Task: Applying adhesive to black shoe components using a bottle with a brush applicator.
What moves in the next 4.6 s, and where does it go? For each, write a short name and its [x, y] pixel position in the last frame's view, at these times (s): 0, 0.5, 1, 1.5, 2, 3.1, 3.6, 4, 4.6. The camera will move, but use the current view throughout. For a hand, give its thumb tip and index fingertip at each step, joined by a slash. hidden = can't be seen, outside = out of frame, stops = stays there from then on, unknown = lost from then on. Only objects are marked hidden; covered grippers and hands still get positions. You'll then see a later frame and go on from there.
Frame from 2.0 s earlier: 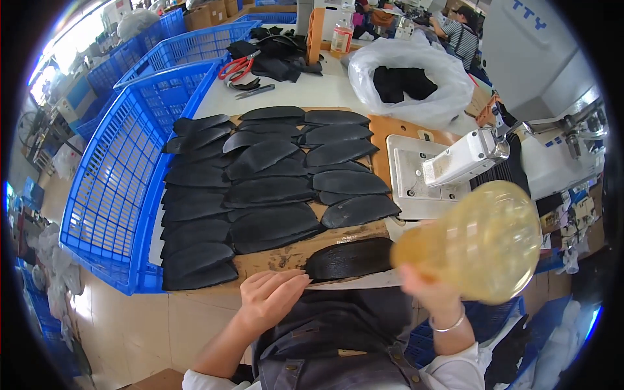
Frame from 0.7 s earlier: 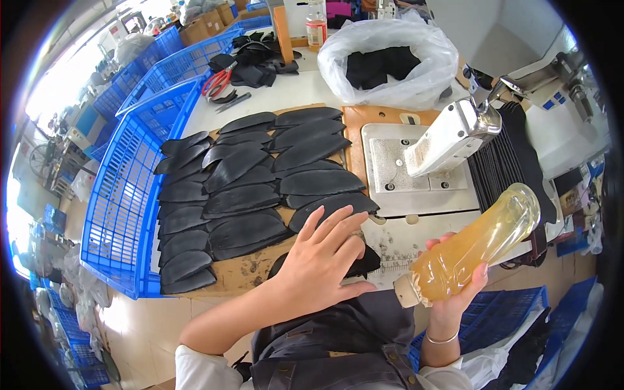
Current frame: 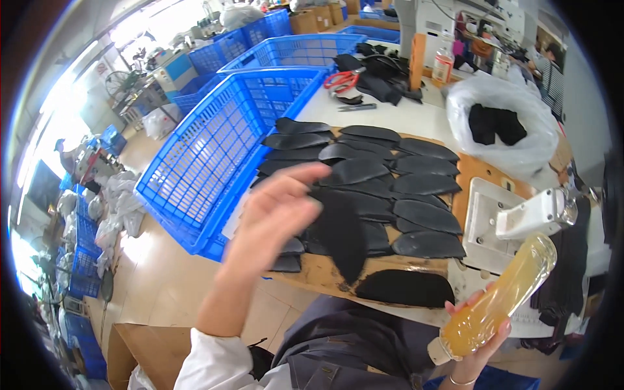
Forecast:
clear bottle of amber adhesive with applicator: [497, 297] [501, 300] [497, 300] [485, 288] [439, 296] [538, 296] [524, 312] [518, 309] [493, 298]
black curved shoe piece: [338, 232] [295, 159] [294, 163] [289, 161] stops
black curved shoe piece: [405, 288] [405, 288] [405, 288] [405, 288] [405, 288] [405, 288] [405, 288] [430, 291] [385, 258]
left hand: [314, 208]/[307, 207] [300, 159]/[295, 154] [300, 173]/[282, 161] [351, 302]/[363, 288] [350, 302]/[356, 293] [356, 294]/[353, 288] [421, 321]/[449, 280] [420, 319]/[434, 288] [378, 256]/[367, 249]
right hand: [511, 320]/[490, 283] [517, 320]/[498, 284] [514, 318]/[492, 285] [425, 327]/[470, 247] [359, 301]/[393, 252] [488, 299]/[527, 281] [530, 328]/[523, 294] [528, 327]/[517, 289] [514, 316]/[486, 282]

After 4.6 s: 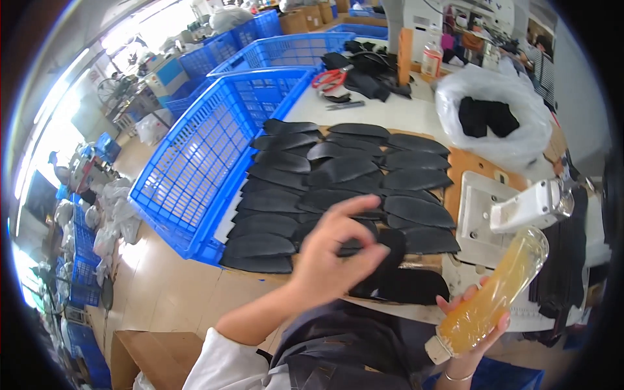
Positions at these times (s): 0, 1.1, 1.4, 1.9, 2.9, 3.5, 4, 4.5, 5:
clear bottle of amber adhesive with applicator: [492, 294] [496, 298] [494, 299] [493, 286] [468, 281] [537, 298] [481, 302] [538, 311] [516, 305]
black curved shoe piece: [382, 255] [295, 184] [291, 182] [277, 180] stops
black curved shoe piece: [409, 287] [409, 287] [409, 287] [409, 287] [409, 287] [409, 287] [409, 287] [409, 287] [424, 289]
left hand: [374, 253]/[363, 247] [290, 195]/[275, 183] [286, 192]/[275, 184] [343, 297]/[358, 285] [353, 298]/[361, 289] [353, 295]/[360, 289] [344, 293]/[352, 288] [389, 312]/[389, 290] [410, 321]/[430, 288]
right hand: [513, 312]/[485, 278] [520, 313]/[494, 279] [516, 312]/[490, 280] [451, 318]/[484, 246] [385, 295]/[416, 253] [489, 305]/[532, 272] [406, 314]/[452, 267] [542, 328]/[541, 290] [526, 325]/[514, 285]

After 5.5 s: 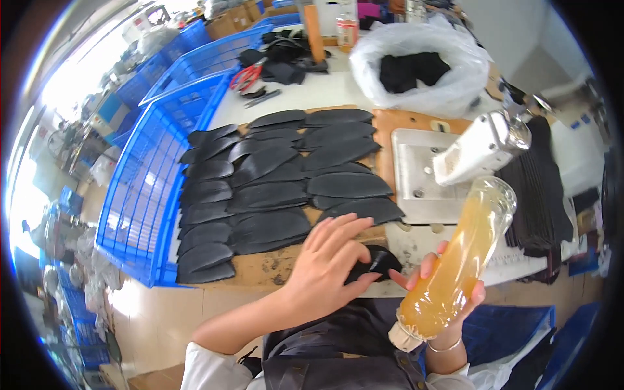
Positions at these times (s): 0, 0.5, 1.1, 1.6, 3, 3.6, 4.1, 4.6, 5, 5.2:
clear bottle of amber adhesive with applicator: [455, 263] [456, 254] [468, 256] [459, 259] [466, 238] [415, 285] [509, 261] [492, 261] [485, 265] [471, 265]
black curved shoe piece: [373, 263] [157, 206] [211, 219] [218, 220] [208, 221] stops
black curved shoe piece: hidden [312, 270] [312, 270] [312, 270] [312, 270] [312, 270] [312, 270] [312, 270] [382, 263] [385, 263]
left hand: [369, 272]/[362, 257] [156, 211]/[148, 223] [225, 231]/[210, 227] [225, 233]/[214, 229] [298, 287]/[302, 279] [291, 288]/[296, 278] [349, 294]/[350, 264] [372, 289]/[384, 254] [374, 296]/[387, 270] [384, 280]/[377, 263]
right hand: [485, 283]/[441, 242] [487, 263]/[446, 232] [498, 266]/[460, 232] [491, 268]/[450, 237] [399, 269]/[441, 223] [376, 285]/[395, 237] [513, 280]/[502, 242] [501, 282]/[484, 243] [494, 287]/[474, 247] [484, 293]/[455, 244]

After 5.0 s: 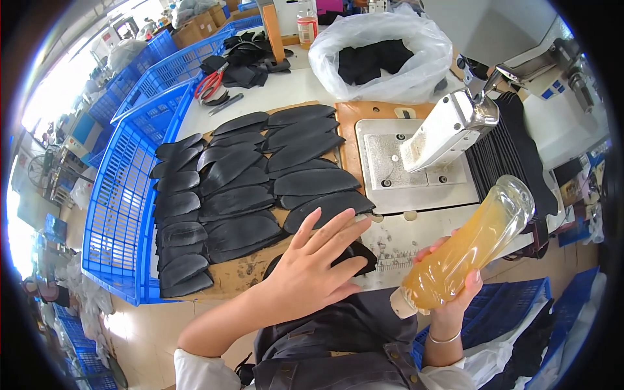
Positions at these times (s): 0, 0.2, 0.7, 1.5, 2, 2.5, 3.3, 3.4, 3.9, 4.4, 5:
clear bottle of amber adhesive with applicator: [466, 248] [450, 250] [433, 245] [435, 246] [336, 268] [431, 231] [489, 234] [498, 240] [479, 245] [477, 244] [438, 237]
black curved shoe piece: [353, 258] [355, 259] [202, 249] [188, 257] [181, 258] stops
black curved shoe piece: hidden hidden [343, 260] [343, 260] [343, 260] [343, 260] [343, 260] [343, 260] [343, 260] [355, 258] [183, 245]
left hand: [353, 292]/[362, 265] [361, 275]/[350, 258] [213, 250]/[192, 250] [207, 269]/[193, 264] [276, 298]/[276, 283] [280, 288]/[276, 283] [272, 288]/[267, 283] [278, 289]/[268, 284] [358, 293]/[372, 259] [356, 271]/[349, 250] [154, 255]/[143, 260]
right hand: [479, 270]/[453, 230] [468, 278]/[431, 230] [459, 267]/[419, 223] [463, 274]/[426, 220] [267, 309]/[273, 237] [357, 271]/[388, 219] [411, 258]/[442, 218] [460, 257]/[479, 218] [494, 264]/[474, 222] [498, 260]/[469, 221] [465, 248]/[425, 214]

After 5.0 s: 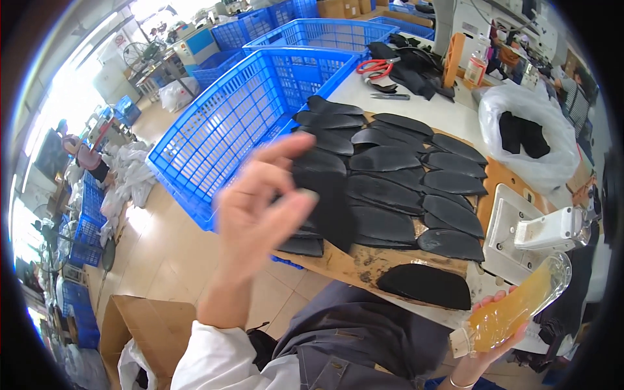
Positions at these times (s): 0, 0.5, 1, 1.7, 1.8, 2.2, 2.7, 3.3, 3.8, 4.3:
clear bottle of amber adhesive with applicator: [514, 306] [514, 303] [519, 298] [492, 285] [511, 283] [517, 310] [545, 321] [526, 321] [521, 316] [518, 302]
black curved shoe piece: [327, 207] [286, 235] [278, 236] stops
black curved shoe piece: [425, 286] [425, 286] [425, 286] [425, 286] [425, 286] [425, 286] [425, 286] [425, 286] [450, 290] [366, 98]
left hand: [314, 205]/[296, 203] [299, 254]/[291, 252] [342, 283]/[340, 264] [370, 294]/[384, 283] [371, 293]/[384, 283] [369, 291]/[381, 284] [369, 291]/[378, 284] [443, 313]/[463, 286] [445, 297]/[446, 286] [370, 86]/[360, 85]
right hand: [526, 323]/[513, 284] [529, 317]/[514, 280] [520, 324]/[521, 271] [407, 290]/[446, 249] [438, 292]/[478, 255] [473, 325]/[515, 276] [494, 314]/[530, 296] [529, 338]/[527, 303] [532, 331]/[522, 295] [528, 325]/[512, 287]

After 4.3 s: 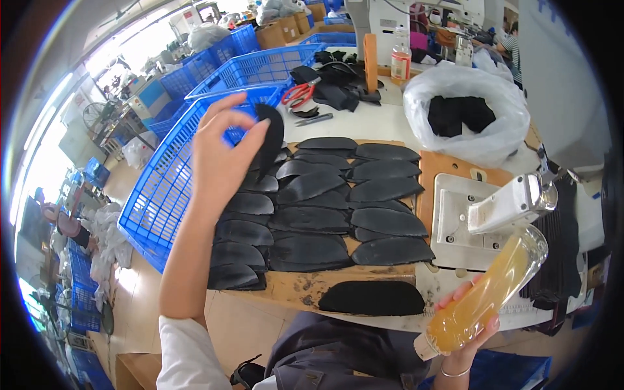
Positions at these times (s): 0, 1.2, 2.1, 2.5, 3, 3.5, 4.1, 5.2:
clear bottle of amber adhesive with applicator: [485, 292] [462, 299] [509, 299] [392, 324] [532, 314] [502, 306] [475, 304] [485, 307]
black curved shoe piece: [269, 138] [331, 144] stops
black curved shoe piece: [371, 297] [371, 297] [371, 297] [371, 297] [371, 297] [371, 297] [400, 296] [332, 159]
left hand: [265, 128]/[257, 131] [321, 309]/[328, 299] [326, 309]/[329, 303] [323, 308]/[326, 303] [347, 324]/[337, 291] [403, 324]/[421, 298] [393, 300]/[389, 287] [332, 175]/[325, 167]
right hand: [501, 314]/[476, 276] [397, 337]/[439, 261] [449, 318]/[492, 282] [345, 327]/[378, 274] [523, 323]/[526, 290] [509, 323]/[498, 285] [496, 324]/[466, 286] [508, 322]/[480, 289]

